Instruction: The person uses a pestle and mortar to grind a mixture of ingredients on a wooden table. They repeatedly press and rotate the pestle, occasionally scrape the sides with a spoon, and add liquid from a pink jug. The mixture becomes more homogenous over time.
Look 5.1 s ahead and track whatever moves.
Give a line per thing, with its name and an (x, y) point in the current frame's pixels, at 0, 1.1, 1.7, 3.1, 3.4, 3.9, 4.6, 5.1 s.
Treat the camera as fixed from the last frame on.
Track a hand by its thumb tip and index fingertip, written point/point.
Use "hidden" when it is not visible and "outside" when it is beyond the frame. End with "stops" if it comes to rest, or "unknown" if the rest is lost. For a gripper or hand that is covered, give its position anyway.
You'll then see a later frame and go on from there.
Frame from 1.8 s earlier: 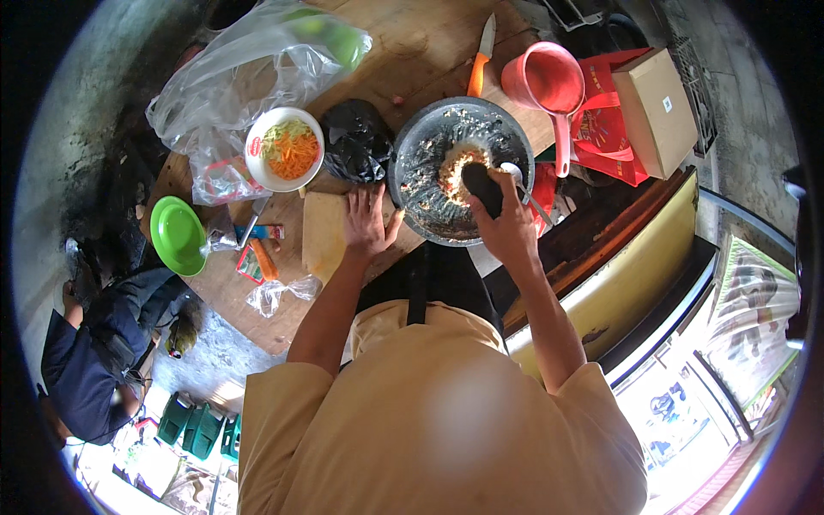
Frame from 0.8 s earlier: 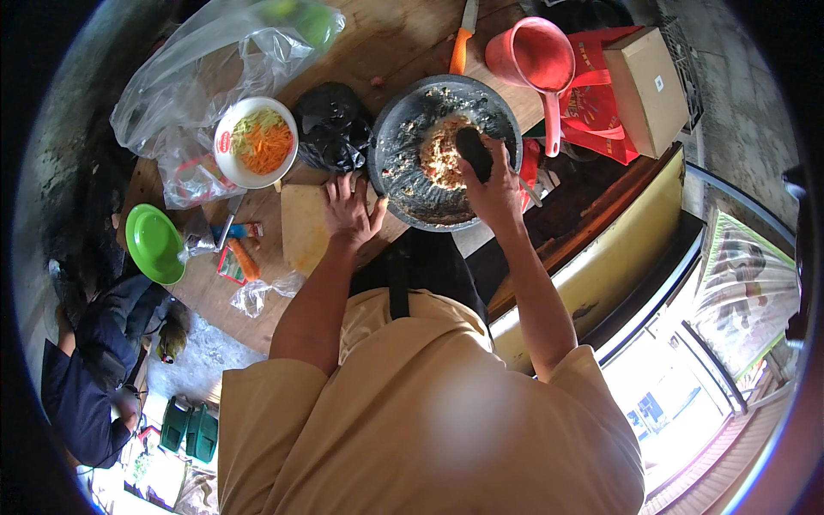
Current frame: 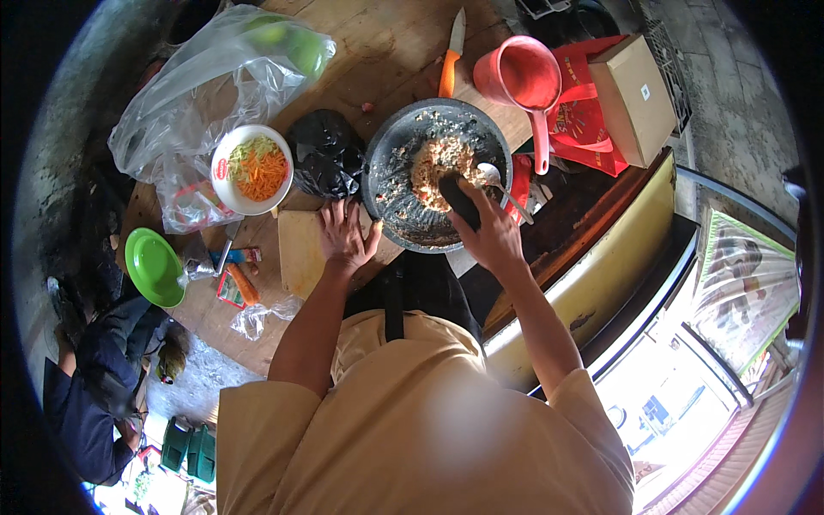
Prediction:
dark stone pestle: (460, 200) (423, 189) (449, 191) (458, 229) (436, 218) (413, 186) (462, 151) (442, 172)
left hand: (378, 223)/(354, 200) (370, 190)/(354, 153) (366, 188)/(350, 150) (373, 190)/(356, 152) stops
right hand: (453, 216)/(464, 185) (413, 208)/(426, 171) (436, 205)/(459, 173) (450, 243)/(458, 213) (426, 237)/(434, 204) (404, 204)/(413, 165) (452, 158)/(470, 133) (444, 186)/(440, 148)

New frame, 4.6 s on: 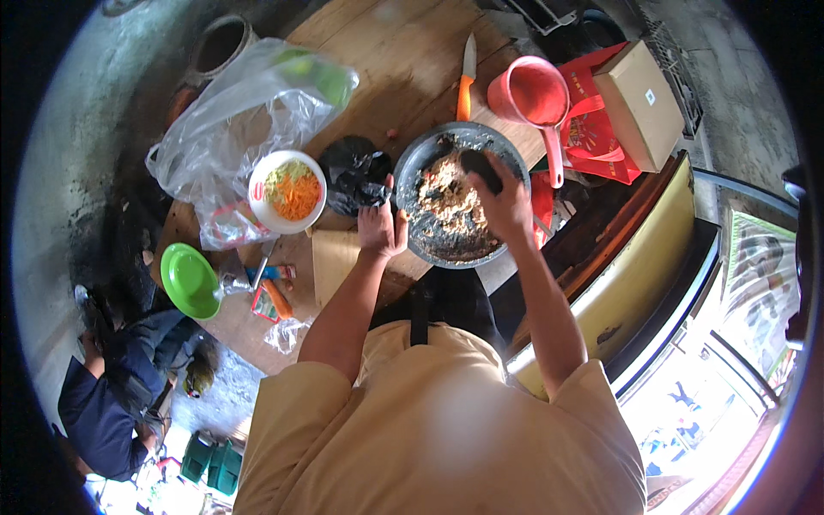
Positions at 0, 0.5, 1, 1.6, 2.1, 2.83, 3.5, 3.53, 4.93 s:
dark stone pestle: (482, 170) (464, 191) (499, 239) (468, 179) (473, 201) (471, 246) (452, 209) (445, 210) (433, 183)
right hand: (472, 177)/(488, 153) (466, 204)/(461, 168) (506, 230)/(508, 220) (460, 189)/(476, 163) (468, 211)/(477, 180) (472, 265)/(462, 240) (446, 230)/(448, 195) (441, 232)/(442, 197) (431, 200)/(444, 168)

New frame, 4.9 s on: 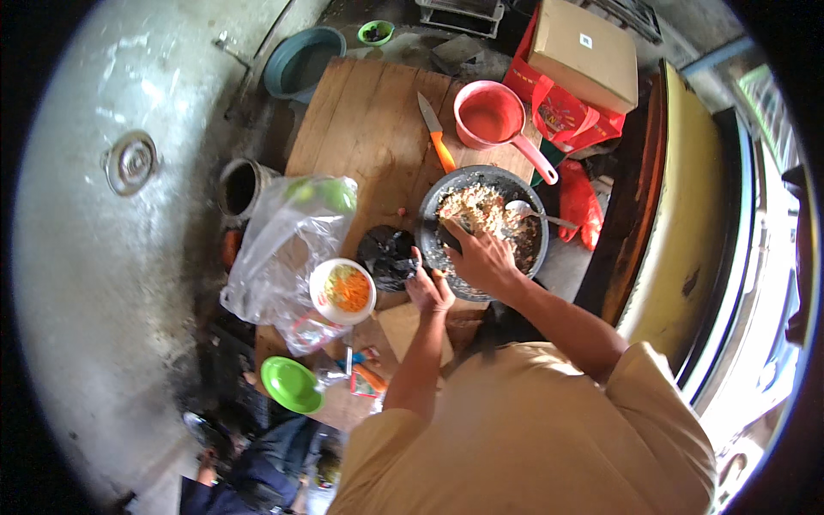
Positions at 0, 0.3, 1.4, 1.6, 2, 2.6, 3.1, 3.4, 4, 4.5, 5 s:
dark stone pestle: (449, 237) (451, 214) (460, 232) (449, 224) (459, 231) (483, 220) (495, 214) (472, 222) (471, 230) (468, 225) (497, 212)
right hand: (454, 252)/(452, 220) (451, 235)/(447, 202) (455, 242)/(456, 212) (448, 242)/(444, 209) (453, 243)/(455, 216) (476, 226)/(483, 202) (487, 224)/(495, 200) (470, 229)/(474, 202) (468, 240)/(471, 209) (465, 235)/(470, 208) (488, 221)/(497, 198)

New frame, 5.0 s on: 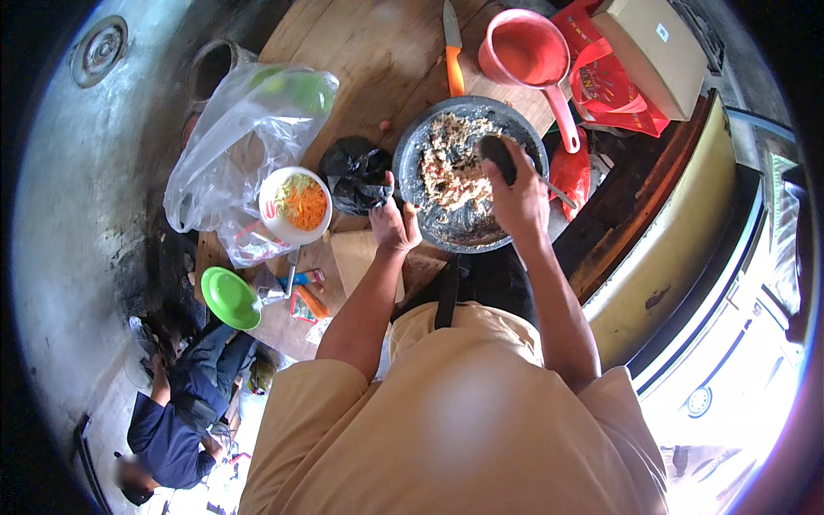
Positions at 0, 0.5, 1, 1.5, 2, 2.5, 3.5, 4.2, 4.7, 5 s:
dark stone pestle: (498, 158) (476, 174) (449, 178) (427, 187) (420, 194) (437, 178) (416, 195) (422, 212) (430, 227) (439, 261)
metal spoon: (551, 185) (551, 185) (551, 185) (529, 174) (522, 158) (538, 166) (534, 172) (555, 196) (558, 125) (539, 91)
left hand: (410, 203)/(384, 171) (404, 201)/(384, 174) (463, 177)/(439, 187) (423, 189)/(416, 194) (435, 195)/(412, 201) (449, 183)/(430, 184) (421, 193)/(411, 197) (427, 206)/(421, 210) (432, 220)/(428, 228) (431, 255)/(439, 266)
right hand: (485, 166)/(502, 143) (470, 196)/(493, 159) (491, 223)/(494, 179) (534, 187)/(537, 178) (522, 167)/(521, 160) (538, 180)/(537, 167) (555, 198)/(549, 177) (559, 201)/(555, 197) (563, 140)/(562, 129) (528, 109)/(536, 104)

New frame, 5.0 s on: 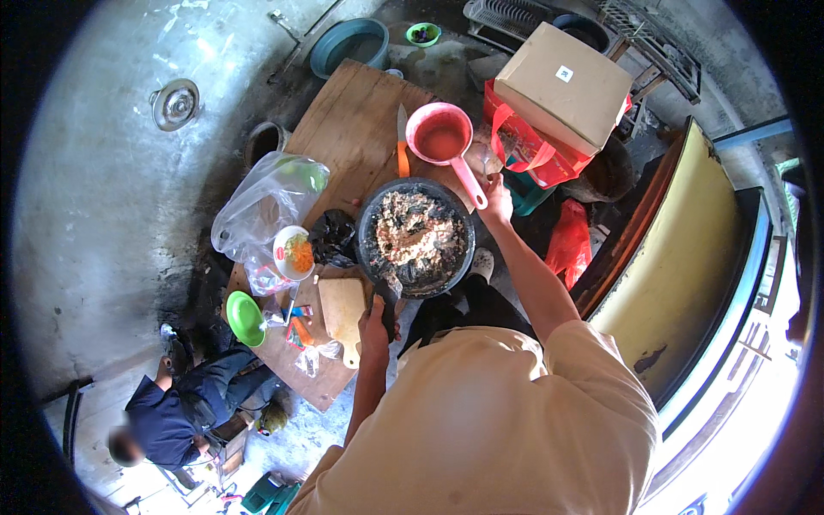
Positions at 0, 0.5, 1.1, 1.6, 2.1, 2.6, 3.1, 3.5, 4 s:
dark stone pestle: (386, 303) (400, 305) (440, 301) (465, 226) (427, 245) (394, 242) (405, 267) (394, 256) (380, 227)
metal spoon: (485, 166) (481, 170) (485, 187) stops
left hand: (378, 296)/(389, 309) (384, 291)/(403, 300) (424, 291)/(450, 298) (388, 283)/(376, 278) (397, 273)/(381, 260) (398, 276)/(381, 260) (396, 274)/(382, 262) (365, 258)/(364, 244) (373, 248)/(371, 232)
right hand: (483, 184)/(492, 178) (477, 183)/(486, 189) (445, 288)/(442, 292) (458, 237)/(480, 214) (429, 264)/(435, 230) (398, 259)/(395, 226) (405, 289)/(400, 257) (393, 279)/(389, 249) (380, 246)/(380, 214)

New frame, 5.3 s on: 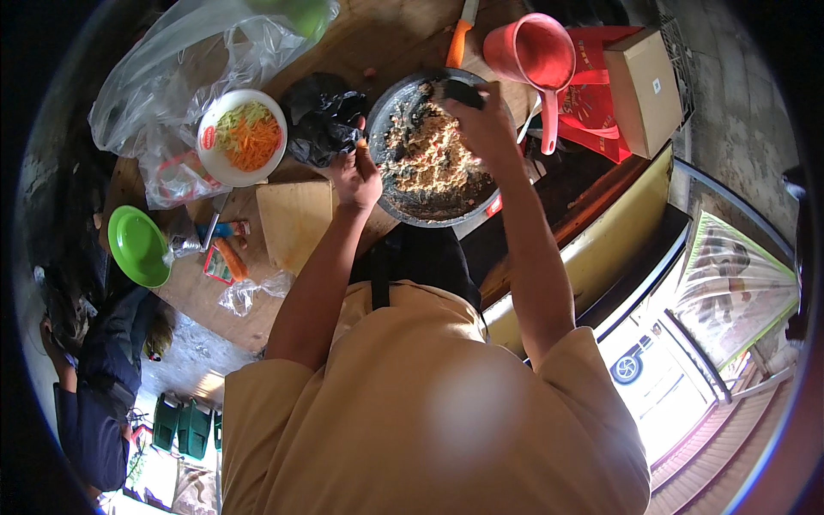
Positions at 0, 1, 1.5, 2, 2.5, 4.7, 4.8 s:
dark stone pestle: (462, 95) (431, 163) (448, 198) (451, 156) (460, 149) (473, 165) (477, 169)
left hand: (357, 142)/(363, 119) (355, 139)/(358, 117) (356, 141)/(359, 120) (353, 141)/(357, 119) (352, 140)/(357, 117) (358, 124)/(350, 109) (358, 125)/(350, 109)
right hand: (448, 104)/(475, 90) (423, 179)/(433, 149) (445, 220)/(437, 192) (447, 174)/(457, 144) (448, 156)/(465, 136) (460, 172)/(480, 158) (468, 169)/(488, 160)

